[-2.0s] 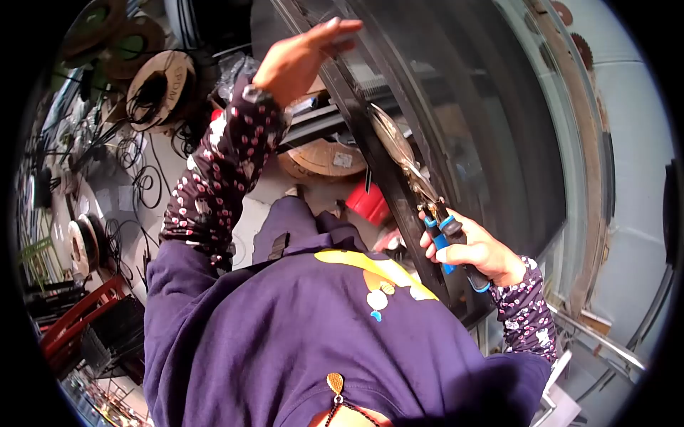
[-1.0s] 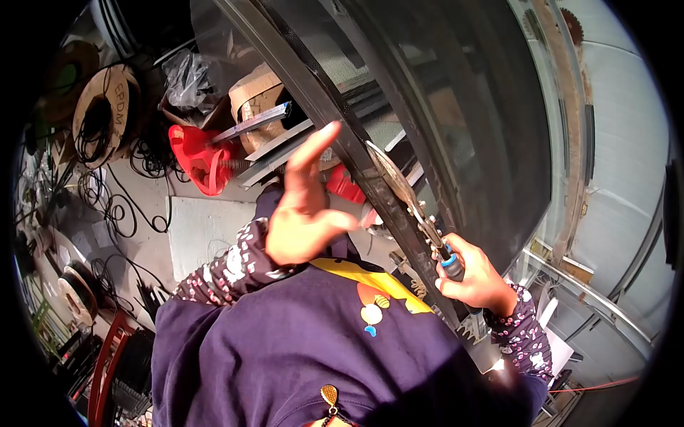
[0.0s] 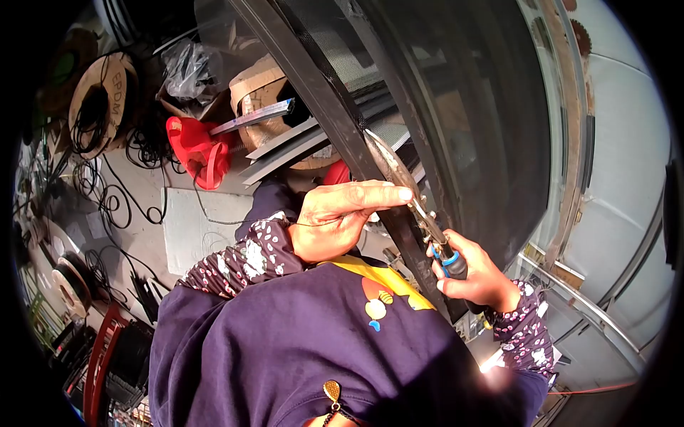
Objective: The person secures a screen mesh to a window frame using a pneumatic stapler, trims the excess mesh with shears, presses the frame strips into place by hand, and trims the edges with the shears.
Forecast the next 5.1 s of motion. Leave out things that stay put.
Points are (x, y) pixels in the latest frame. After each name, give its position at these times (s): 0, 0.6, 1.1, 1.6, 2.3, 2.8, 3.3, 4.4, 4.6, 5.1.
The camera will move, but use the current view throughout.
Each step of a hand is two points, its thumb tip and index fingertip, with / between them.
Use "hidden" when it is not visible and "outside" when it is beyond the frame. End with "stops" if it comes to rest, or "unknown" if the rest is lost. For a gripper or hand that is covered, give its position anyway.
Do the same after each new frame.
blue-handled metal shears: (425, 219) (415, 202) (411, 175) (398, 145) (381, 126) (369, 128) (359, 87) (355, 78) (355, 74) (341, 52)
thin strip of mesh offcut: (324, 223) (344, 202) (330, 202) (306, 229) (309, 138) (274, 145) (264, 157) (229, 96) (214, 103) (210, 122)
left hand: (375, 201)/(407, 195) (382, 183)/(389, 145) (344, 159)/(387, 151) (341, 170)/(377, 161) (301, 85)/(327, 68) (292, 89)/(319, 66) (294, 97)/(314, 63) (268, 53)/(288, 26) (267, 44)/(285, 27) (263, 58)/(278, 33)
right hand: (442, 281)/(433, 253) (433, 272)/(422, 243) (429, 250)/(414, 213) (419, 223)/(404, 190) (399, 207)/(373, 159) (379, 212)/(363, 166) (370, 169)/(358, 129) (377, 163)/(347, 117) (381, 154)/(352, 116) (361, 126)/(347, 95)

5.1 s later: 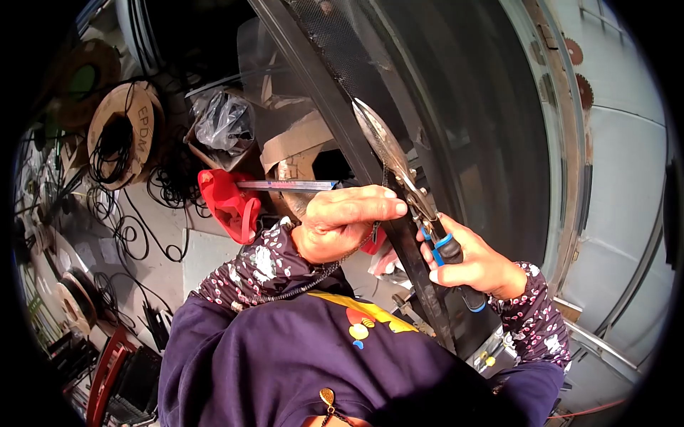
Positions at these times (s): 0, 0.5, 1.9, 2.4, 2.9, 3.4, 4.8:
blue-handled metal shears: (420, 200) (420, 195) (387, 132) (384, 129) (410, 177) (401, 150) (364, 89)
thin strip of mesh offcut: (337, 265) (330, 225) hidden hidden hidden (264, 129) (254, 167)
left hand: (369, 206)/(397, 208) (381, 170)/(400, 158) (356, 183)/(377, 170) (363, 191)/(374, 166) (371, 160)/(351, 94) (311, 87)/(340, 73) (298, 122)/(321, 100)
right hand: (435, 268)/(421, 235) (432, 269)/(412, 225) (393, 222)/(381, 192) (396, 212)/(382, 180) (437, 266)/(399, 206) (432, 238)/(397, 188) (366, 149)/(365, 133)

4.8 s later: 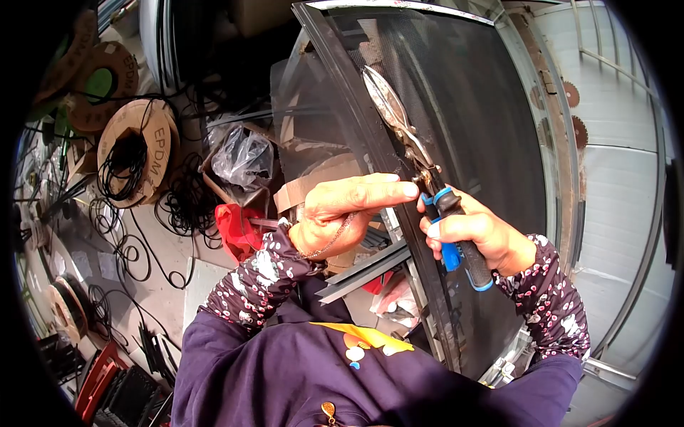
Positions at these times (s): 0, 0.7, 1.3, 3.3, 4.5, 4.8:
blue-handled metal shears: (427, 174) (426, 162) (421, 160) (469, 389) hidden hidden
dark window frame with screen mesh: (465, 176) (465, 176) (465, 176) (465, 176) (471, 280) (463, 265)
thin strip of mesh offcut: (337, 235) (286, 244) (281, 233) hidden hidden hidden
left hand: (373, 196)/(407, 189) (325, 205)/(343, 203) (314, 206)/(330, 196) (268, 282)/(272, 269) (456, 337)/(451, 337) (456, 334)/(449, 330)
right hand: (431, 227)/(422, 208) (432, 215)/(426, 199) (424, 207)/(426, 191) (454, 423)/(471, 393) (423, 341)/(426, 339) (432, 320)/(435, 320)

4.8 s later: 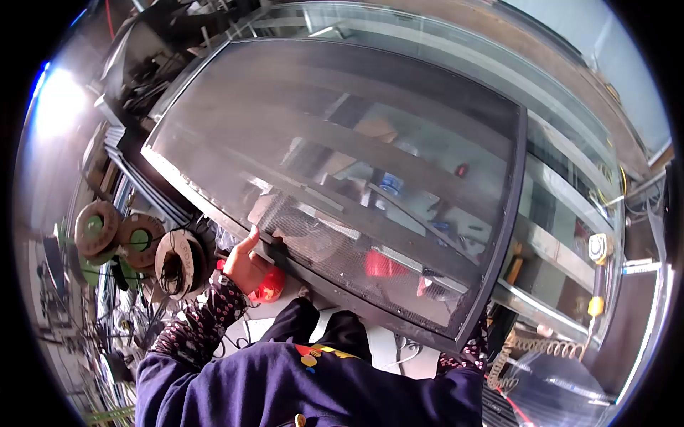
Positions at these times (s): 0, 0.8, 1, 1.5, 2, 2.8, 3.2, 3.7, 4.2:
dark window frame with screen mesh: (342, 171) (350, 155) (363, 160) (334, 170) (335, 167) (348, 151) (321, 142) (263, 123) (253, 125)
left hand: (253, 223)/(273, 229) (241, 199)/(255, 199) (202, 199)/(230, 197) (260, 218)/(286, 219) (280, 211)/(296, 221) (341, 219)/(351, 188) (337, 219)/(341, 192) (179, 178)/(173, 150) (182, 179)/(190, 160)
right hand: (452, 263)/(463, 261) (430, 325)/(445, 316) (422, 325)/(440, 314) (390, 350)/(387, 341) (446, 296)/(466, 273) (374, 226)/(388, 197) (373, 226)/(382, 196) (286, 193)/(307, 160) (288, 165)/(300, 129)

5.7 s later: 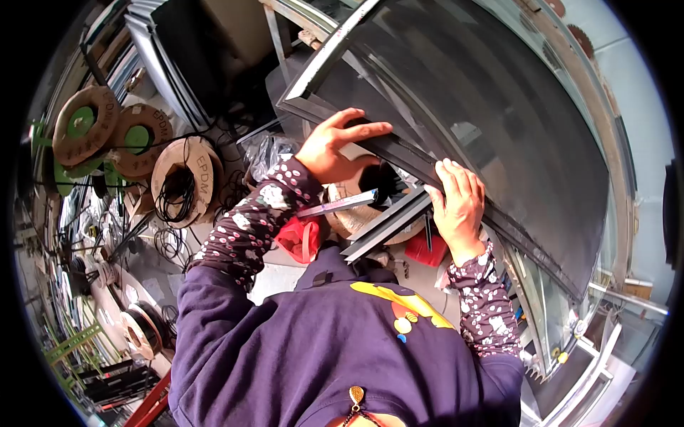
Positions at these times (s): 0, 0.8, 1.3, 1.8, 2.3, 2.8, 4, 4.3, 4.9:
dark window frame with screen mesh: (470, 123) (543, 182) (552, 193) (537, 183) (530, 179) (527, 177) (492, 131) (488, 133) (493, 126)
left hand: (373, 157)/(392, 130) (413, 171)/(438, 153) (411, 160)/(418, 146) (500, 234)/(521, 218) (502, 234)/(515, 221) (485, 224)/(504, 201) (301, 81)/(291, 83) (304, 82)/(293, 83) (354, 42)/(318, 39)
right hand: (433, 185)/(441, 162) (525, 249)/(561, 238) (538, 266)/(555, 261) (537, 265)/(551, 252) (530, 264)/(548, 247) (520, 257)/(535, 238) stops

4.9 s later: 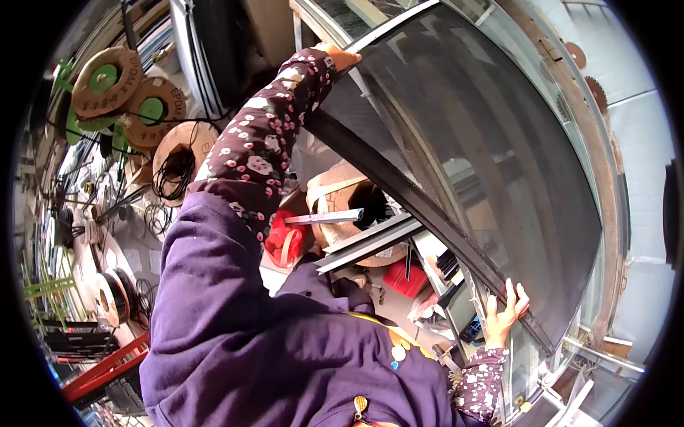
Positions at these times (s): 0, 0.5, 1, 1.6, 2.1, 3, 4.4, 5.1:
dark window frame with screen mesh: (481, 160) (477, 151) (467, 149) (449, 139) (451, 137) (439, 122) (440, 149) (455, 165)
left hand: (364, 62)/(333, 53) (362, 54)/(335, 54) (292, 98)/(321, 78) (301, 92)/(325, 88) (306, 95)/(325, 90) (328, 53)/(335, 62) (370, 59)/(358, 66) (369, 56)/(361, 68)
right hand: (492, 296)/(509, 278) (490, 296)/(509, 279) (492, 296)/(510, 279) (495, 300)/(512, 281) (496, 299)/(513, 281) (339, 106)/(338, 93) (334, 127)/(330, 116) (311, 131)/(319, 108)

